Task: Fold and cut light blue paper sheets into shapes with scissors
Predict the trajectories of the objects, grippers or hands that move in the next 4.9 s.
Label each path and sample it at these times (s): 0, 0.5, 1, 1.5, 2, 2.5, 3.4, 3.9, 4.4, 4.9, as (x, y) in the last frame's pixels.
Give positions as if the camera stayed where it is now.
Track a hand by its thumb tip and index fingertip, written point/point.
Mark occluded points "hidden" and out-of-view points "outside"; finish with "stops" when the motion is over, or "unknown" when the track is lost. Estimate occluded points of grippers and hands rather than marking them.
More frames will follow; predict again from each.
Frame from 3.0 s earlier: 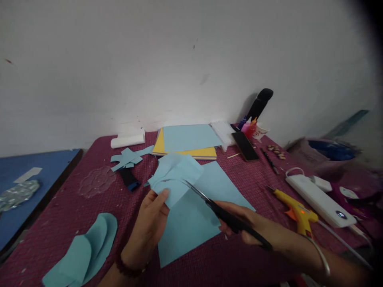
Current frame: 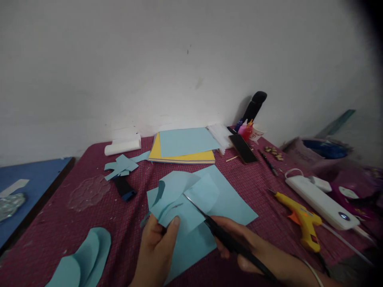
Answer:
black-handled scissors: (220, 231) (219, 232) (222, 236) (222, 237) (223, 238) (223, 238) (226, 242) (233, 243) (228, 248) (228, 250)
light blue paper with cut-out holes: (184, 191) (190, 190) (191, 193) (192, 195) (198, 191) (198, 193) (200, 194) (193, 193) (192, 203) (190, 201)
folded light blue paper petal: (181, 215) (182, 217) (184, 220) (185, 222) (191, 229) (193, 230) (193, 234) (190, 230) (201, 250) (201, 244)
left hand: (178, 215)/(173, 199) (181, 212)/(180, 198) (184, 215)/(182, 200) (185, 217)/(182, 204) (193, 224)/(192, 214) (196, 228)/(196, 217) (198, 233)/(198, 224) (190, 226)/(194, 216) (206, 246)/(207, 240) (203, 241)/(204, 234)
right hand: (241, 271)/(206, 222) (238, 253)/(209, 228) (239, 264)/(212, 232) (234, 267)/(213, 235) (249, 275)/(214, 231) (242, 270)/(216, 235) (246, 273)/(219, 240) (263, 271)/(226, 242) (253, 276)/(219, 247) (249, 284)/(216, 244)

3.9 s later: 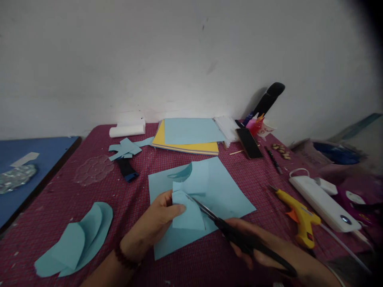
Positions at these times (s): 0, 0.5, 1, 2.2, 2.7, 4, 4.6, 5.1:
black-handled scissors: (229, 230) (223, 234) (222, 236) (224, 238) (223, 238) (230, 243) (228, 190) (231, 193)
light blue paper with cut-out holes: (194, 179) (192, 190) (190, 188) (187, 190) (189, 191) (193, 202) (187, 185) (187, 185)
folded light blue paper petal: (188, 213) (197, 232) (198, 227) (198, 236) (198, 238) (189, 253) (187, 207) (194, 210)
left hand: (189, 209)/(193, 201) (202, 229)/(204, 224) (199, 225)/(202, 219) (201, 232)/(204, 225) (201, 233)/(202, 227) (194, 247)/(198, 239) (194, 210)/(186, 215) (193, 213)/(184, 221)
right hand: (256, 258)/(222, 229) (246, 260)/(214, 232) (240, 267)/(212, 229) (235, 273)/(212, 228) (231, 269)/(212, 230) (240, 270)/(216, 235) (236, 204)/(228, 186) (207, 221)/(203, 202)

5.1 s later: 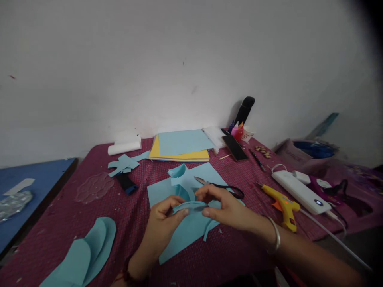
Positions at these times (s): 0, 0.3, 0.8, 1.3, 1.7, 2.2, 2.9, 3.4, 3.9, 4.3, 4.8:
black-handled scissors: (219, 187) (219, 187) (219, 187) (219, 187) (219, 187) (217, 189) (222, 191) (205, 213) (196, 219) (199, 218) (196, 216)
folded light blue paper petal: (190, 206) (185, 200) (185, 198) (184, 203) (183, 203) (171, 197) (173, 204) (176, 208) (175, 212) (176, 213) (178, 213)
left hand: (189, 209)/(182, 218) (186, 202)/(184, 209) (181, 200)/(182, 209) (178, 201)/(178, 217) (179, 199)/(179, 209) (169, 191)/(169, 188) (176, 198)/(174, 196) (176, 198)/(176, 197) (176, 200)/(175, 202) (179, 200)/(176, 204) (179, 201)/(179, 203)
right hand: (201, 213)/(197, 199) (189, 202)/(196, 201) (191, 199)/(196, 203) (187, 203)/(194, 204) (186, 200)/(194, 206) (225, 197)/(218, 189) (238, 200)/(220, 184) (228, 238)/(200, 202) (213, 243)/(189, 210) (203, 240)/(192, 209) (206, 233)/(191, 211)

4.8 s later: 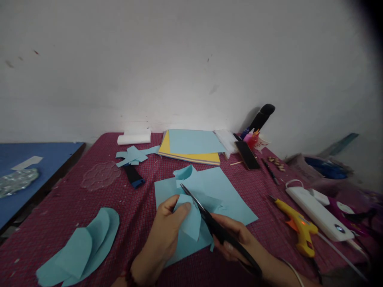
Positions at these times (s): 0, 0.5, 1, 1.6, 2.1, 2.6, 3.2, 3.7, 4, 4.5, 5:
black-handled scissors: (213, 225) (216, 224) (227, 232) (235, 195) (241, 198) stops
light blue paper with cut-out holes: (199, 187) (199, 187) (199, 187) (199, 187) (199, 187) (199, 187) (199, 187) (199, 187) (199, 187) (198, 194) (197, 194)
folded light blue paper petal: (190, 218) (191, 220) (195, 236) (200, 222) (201, 245) (210, 279) (203, 251) (77, 248) (78, 249) stops
left hand: (193, 204)/(191, 206) (196, 207)/(194, 208) (201, 219)/(199, 228) (192, 196)/(207, 199) (209, 255)/(204, 229) (184, 245)/(200, 243) (206, 262)/(208, 250) (82, 245)/(63, 221) (134, 220)/(127, 204) (186, 192)/(181, 191) (191, 191)/(188, 192)
right hand: (223, 246)/(205, 217) (224, 244)/(208, 220) (245, 274)/(218, 217) (246, 209)/(238, 194) (218, 260)/(211, 253) outside (214, 258)/(211, 253) (218, 220)/(211, 216) (216, 198)/(213, 180) (194, 241)/(186, 233) (216, 193)/(213, 193)

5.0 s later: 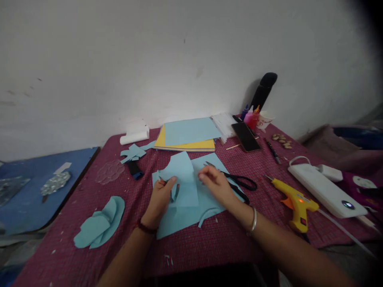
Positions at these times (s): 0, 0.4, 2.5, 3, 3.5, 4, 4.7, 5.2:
black-handled scissors: (235, 180) (235, 180) (235, 180) (232, 179) (257, 177) (253, 177) stops
light blue paper with cut-out holes: (181, 180) (195, 187) hidden (124, 146) stops
full light blue paper sheet: (194, 199) (194, 199) (194, 199) (194, 199) (194, 181) (193, 187) stops
left hand: (178, 178)/(177, 179) (191, 190)/(187, 189) unknown
right hand: (199, 177)/(197, 178) (198, 174)/(198, 174) (201, 183)/(194, 180) (222, 174)/(216, 167) (246, 169)/(242, 163) (221, 183)/(217, 176) (208, 216)/(199, 206) (210, 213)/(204, 212)

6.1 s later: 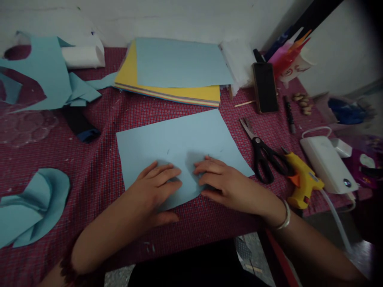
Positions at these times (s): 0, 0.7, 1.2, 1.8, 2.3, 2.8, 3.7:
full light blue paper sheet: (178, 155) (178, 155) (178, 155) (172, 150) (180, 163) (180, 161) (185, 163)
left hand: (175, 213)/(182, 187) (162, 198)/(167, 206) (155, 191)/(159, 197) (123, 236)/(143, 239) (116, 234)/(125, 211) (121, 175)/(116, 188) (117, 187)/(95, 202)
right hand: (203, 194)/(199, 191) (203, 195)/(194, 185) (207, 191)/(198, 169) (263, 186)/(248, 178) (242, 191)/(233, 188) (230, 166)/(235, 174) (239, 182)/(245, 191)

